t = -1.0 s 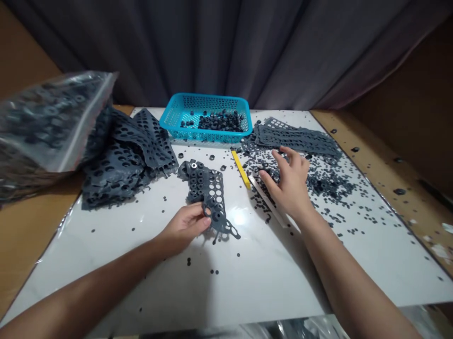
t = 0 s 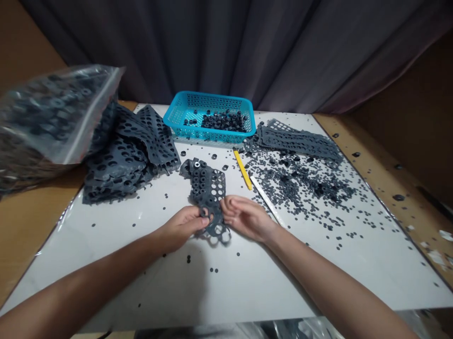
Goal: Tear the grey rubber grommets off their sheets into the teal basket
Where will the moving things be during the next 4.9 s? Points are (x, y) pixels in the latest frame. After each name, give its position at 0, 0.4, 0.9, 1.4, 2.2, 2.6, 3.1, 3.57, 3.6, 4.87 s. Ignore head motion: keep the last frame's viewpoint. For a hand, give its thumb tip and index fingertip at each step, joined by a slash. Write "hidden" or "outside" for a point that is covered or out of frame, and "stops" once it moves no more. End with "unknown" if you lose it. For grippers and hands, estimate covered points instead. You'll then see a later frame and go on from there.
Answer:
left hand: (211, 219)/(207, 229) (207, 218)/(205, 223) (215, 234)/(221, 222) (221, 221)/(208, 238) (214, 223)/(224, 232) (219, 231)/(221, 231) (212, 213)/(205, 227) (216, 217)/(219, 216) (216, 217)/(219, 216) (213, 217)/(210, 230)
right hand: (230, 202)/(238, 214) (237, 197)/(237, 208) (217, 228)/(228, 222) (215, 224)/(220, 235) (229, 201)/(230, 211) (224, 210)/(228, 224) (229, 198)/(233, 210) (240, 200)/(237, 199) (240, 203)/(236, 198) (229, 204)/(229, 215)

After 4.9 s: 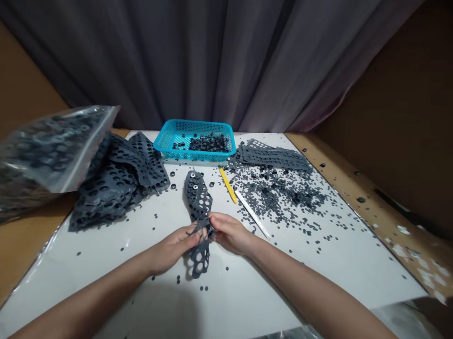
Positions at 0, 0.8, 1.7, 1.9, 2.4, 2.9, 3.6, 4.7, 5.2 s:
grey perforated rubber sheet: (199, 221) (195, 219) (194, 227) (197, 230) (198, 236) (195, 231) (196, 236) (193, 247) (192, 246)
small bunch of grey rubber grommets: hidden hidden (241, 203) (224, 219) hidden hidden hidden hidden hidden
left hand: (201, 231)/(199, 245) (198, 227)/(205, 231) (194, 235)/(195, 237) (196, 237)/(193, 241) (208, 262)/(199, 261) (202, 229)/(195, 246) (192, 242)/(197, 258) (197, 258)/(181, 281) (204, 235)/(192, 253)
right hand: (214, 218)/(216, 228) (213, 216)/(217, 224) (240, 192)/(244, 205) (221, 212)/(219, 215) (206, 249)/(212, 240) (205, 233)/(213, 241) (216, 223)/(215, 230) (202, 256)/(207, 256) (204, 246)/(213, 252)

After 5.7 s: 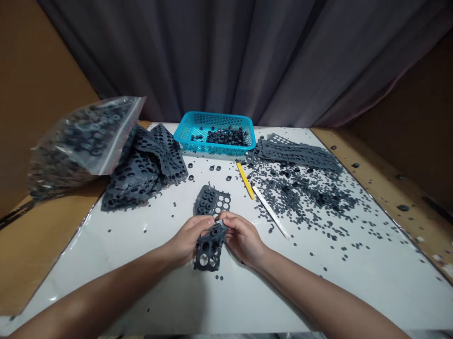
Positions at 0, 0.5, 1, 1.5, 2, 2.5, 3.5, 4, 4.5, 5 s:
grey perforated rubber sheet: (211, 228) (206, 228) (202, 228) (208, 210) (209, 214) (202, 215) (206, 234) (209, 279) (205, 275) (192, 209)
small bunch of grey rubber grommets: hidden (247, 189) (231, 151) hidden hidden hidden hidden hidden hidden hidden
right hand: (223, 221)/(228, 229) (244, 185)/(247, 190) (232, 148)/(231, 153) (223, 130)/(223, 126) (219, 126)/(217, 132) (200, 220)/(215, 215) (214, 229)/(236, 233) (229, 296)/(243, 315) (268, 204)/(273, 217) (226, 128)/(229, 129)

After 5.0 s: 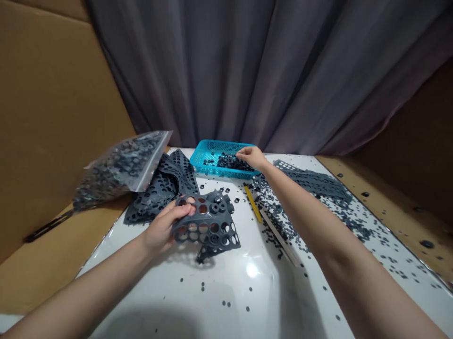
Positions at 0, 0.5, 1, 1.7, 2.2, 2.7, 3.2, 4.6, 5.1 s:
grey perforated rubber sheet: (207, 224) (216, 212) (217, 222) (217, 219) (216, 218) (221, 215) stops
grey rubber grommet: hidden (270, 177) (268, 203) hidden hidden hidden hidden hidden hidden
left hand: (194, 208)/(191, 211) (210, 218)/(209, 214) (195, 240)/(197, 257) (208, 227)/(204, 232) (209, 223)/(201, 219) (225, 206)/(218, 222) (220, 208)/(227, 213) (221, 213)/(221, 228) (219, 209)/(225, 216)
right hand: (235, 156)/(238, 156) (278, 174)/(262, 179) (283, 200)/(255, 211) (216, 224)/(224, 218) (216, 230)/(222, 233) (222, 215)/(220, 225) (227, 211)/(231, 215) (224, 215)/(231, 223) (227, 209)/(230, 213)

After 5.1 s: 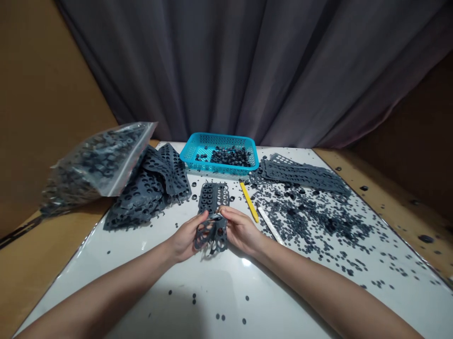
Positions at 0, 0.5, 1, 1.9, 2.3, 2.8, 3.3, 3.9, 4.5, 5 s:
grey perforated rubber sheet: (213, 218) (210, 229) (218, 226) (214, 232) (213, 229) (206, 213) (208, 215) (214, 223) (210, 234) (211, 222)
small bunch of grey rubber grommets: hidden hidden hidden hidden (239, 214) (236, 201) (242, 208) hidden hidden hidden
left hand: (212, 212)/(218, 219) (207, 209)/(208, 227) (221, 238)/(214, 244) (220, 228)/(223, 243) (214, 228)/(217, 240) (202, 208)/(200, 219) (206, 211)/(209, 218) (217, 239)/(220, 240) (211, 215)/(207, 231) (212, 213)/(217, 216)
right hand: (221, 212)/(224, 217) (230, 199)/(236, 214) (219, 233)/(229, 232) (222, 224)/(230, 234) (235, 209)/(237, 220) (239, 196)/(232, 200) (240, 191)/(230, 193) (214, 230)/(228, 227) (213, 224)/(218, 234) (218, 214)/(222, 220)

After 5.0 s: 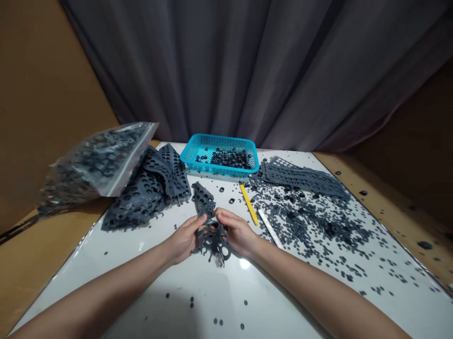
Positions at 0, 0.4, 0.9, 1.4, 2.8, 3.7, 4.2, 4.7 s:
grey perforated rubber sheet: (210, 224) (210, 225) (212, 219) (210, 227) (213, 178) (213, 191) (207, 194) (204, 192)
left hand: (211, 215)/(216, 218) (208, 215)/(211, 222) (212, 223)/(214, 235) (211, 217)/(212, 223) (208, 131)/(201, 148) (228, 171)/(222, 180) (219, 162)/(206, 187) (214, 155)/(201, 186)
right hand: (217, 216)/(221, 222) (215, 220)/(219, 227) (210, 239)/(224, 232) (212, 219)/(222, 227) (252, 133)/(247, 156) (219, 174)/(231, 192) (227, 172)/(238, 191) (239, 165)/(247, 185)

